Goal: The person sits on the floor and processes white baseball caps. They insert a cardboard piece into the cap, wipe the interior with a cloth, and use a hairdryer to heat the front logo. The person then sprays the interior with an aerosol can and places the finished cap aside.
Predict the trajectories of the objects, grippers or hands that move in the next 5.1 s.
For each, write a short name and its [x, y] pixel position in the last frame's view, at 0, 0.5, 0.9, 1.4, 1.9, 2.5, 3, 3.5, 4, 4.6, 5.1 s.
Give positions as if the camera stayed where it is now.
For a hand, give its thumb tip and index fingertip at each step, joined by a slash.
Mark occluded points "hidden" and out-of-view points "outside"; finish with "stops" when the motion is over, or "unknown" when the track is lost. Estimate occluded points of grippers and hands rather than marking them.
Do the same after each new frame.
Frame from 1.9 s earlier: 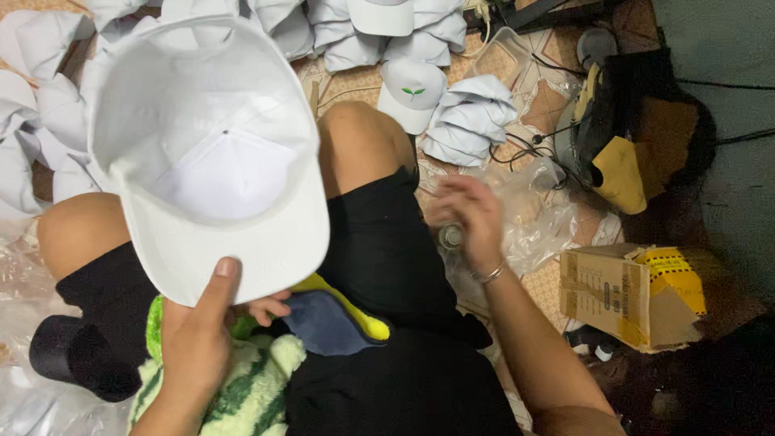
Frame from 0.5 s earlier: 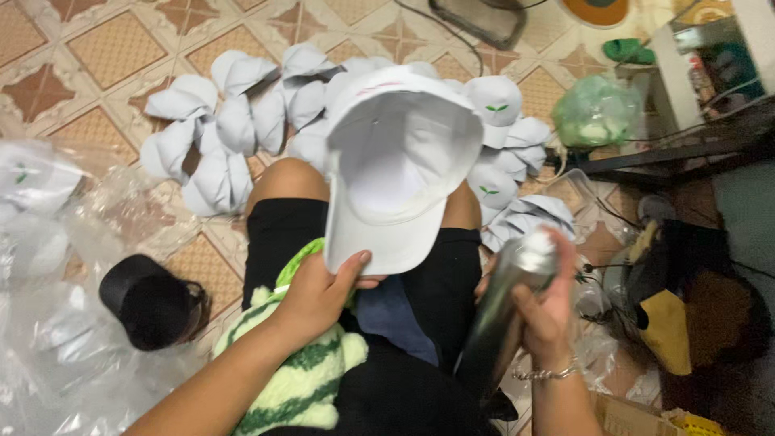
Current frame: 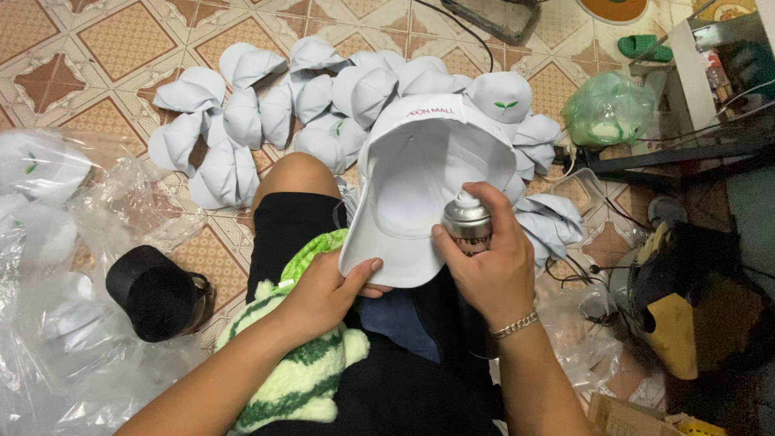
white baseball cap with green sprout logo: [426, 188] [434, 193] [441, 197] [443, 200] [414, 176] [402, 171] [459, 163] [364, 143] [317, 84] [312, 92] [311, 77]
aerosol spray can: [467, 233] [476, 239] [489, 244] [464, 269] [558, 277] [502, 306] [501, 288] hidden hidden hidden hidden
left hand: [376, 262]/[386, 264] [380, 262]/[389, 268] [383, 263]/[389, 273] [384, 267]/[388, 275] [369, 258]/[374, 240] [363, 228]/[393, 203] [384, 221]/[381, 180] [339, 211]/[331, 195] [309, 107]/[290, 88] [316, 130]/[303, 121] [317, 122]/[297, 107]
right hand: [434, 233]/[469, 189] [447, 240]/[479, 196] [452, 243]/[490, 204] [438, 268]/[461, 225] [524, 261]/[603, 235] [487, 299]/[520, 295] [453, 234]/[458, 211] [431, 195]/[445, 157] [388, 188]/[392, 186] [359, 211]/[364, 210] [422, 163]/[425, 161]

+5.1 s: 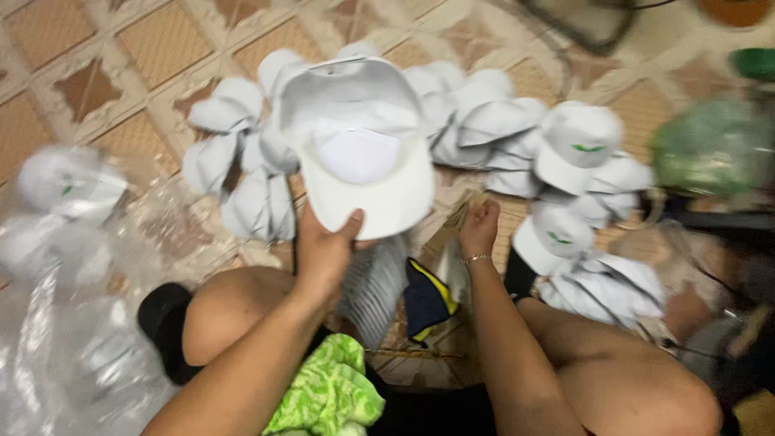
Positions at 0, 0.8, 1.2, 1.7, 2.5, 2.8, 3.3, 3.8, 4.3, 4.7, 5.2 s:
white baseball cap with green sprout logo: [357, 145] outside outside outside outside outside outside outside outside outside [464, 429]
brown cardboard strip: [466, 211] [506, 348] [472, 368] [473, 370] [459, 372] [459, 373] [462, 377] [456, 378] [461, 381] [460, 383] [446, 374]
left hand: [361, 211]/[337, 181] outside/[478, 417] outside/[457, 396] [452, 415]/[469, 390] outside/[474, 395] outside/[476, 434] outside outside/[471, 401] [464, 427]/[463, 393] [444, 418]/[444, 402] outside
right hand: [481, 207]/[484, 202] [537, 405]/[528, 382] [498, 406]/[507, 371] [502, 423]/[512, 385] outside/[492, 425] outside/[492, 426] [490, 432]/[493, 419] outside/[476, 425] outside/[481, 422] outside [508, 413]/[544, 381]

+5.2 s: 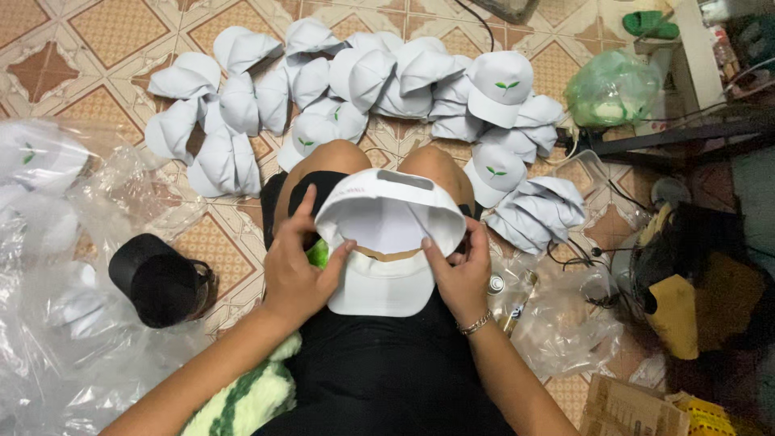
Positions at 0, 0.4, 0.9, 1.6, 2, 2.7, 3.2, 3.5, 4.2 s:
white baseball cap with green sprout logo: [387, 240] [375, 251] [372, 255] [383, 249] [374, 251] [351, 311] [393, 302] [387, 276] [402, 222]
brown cardboard strip: [387, 254] [372, 261] hidden hidden hidden hidden hidden hidden hidden
left hand: [349, 242]/[322, 226] [325, 250]/[351, 230] [344, 268]/[332, 251] [376, 264]/[370, 245] [413, 244]/[404, 237] [296, 237]/[348, 228] [313, 225]/[367, 229] [321, 201]/[377, 211] [332, 234]/[368, 221]
right hand: [426, 240]/[452, 216] [438, 251]/[412, 239] [437, 273]/[413, 259] [404, 272]/[401, 254] [409, 265]/[430, 260] [469, 256]/[411, 236] [498, 251]/[423, 239] [471, 247]/[415, 232] [512, 219]/[458, 212]

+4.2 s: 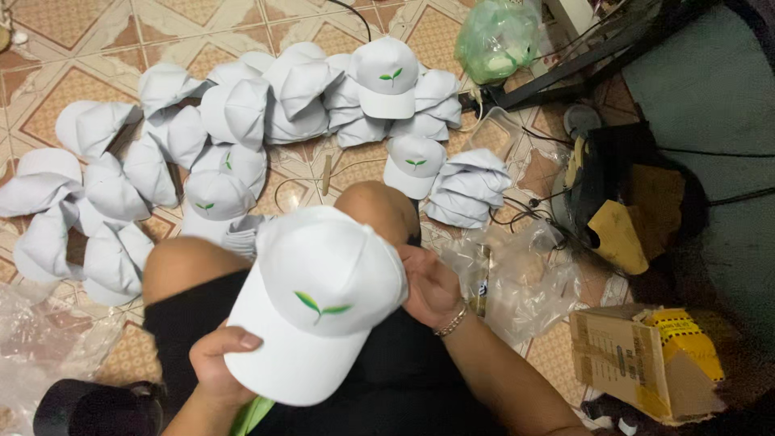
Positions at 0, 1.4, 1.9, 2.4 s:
white baseball cap with green sprout logo: [315, 303] [157, 189] [184, 214] [159, 218]
left hand: [246, 341]/[288, 298] [175, 321]/[182, 300] [189, 317]/[196, 299] [181, 308]/[186, 289]
right hand: [429, 253]/[374, 260] [176, 187]/[177, 179] [183, 219]/[195, 210] [186, 205]/[196, 190]

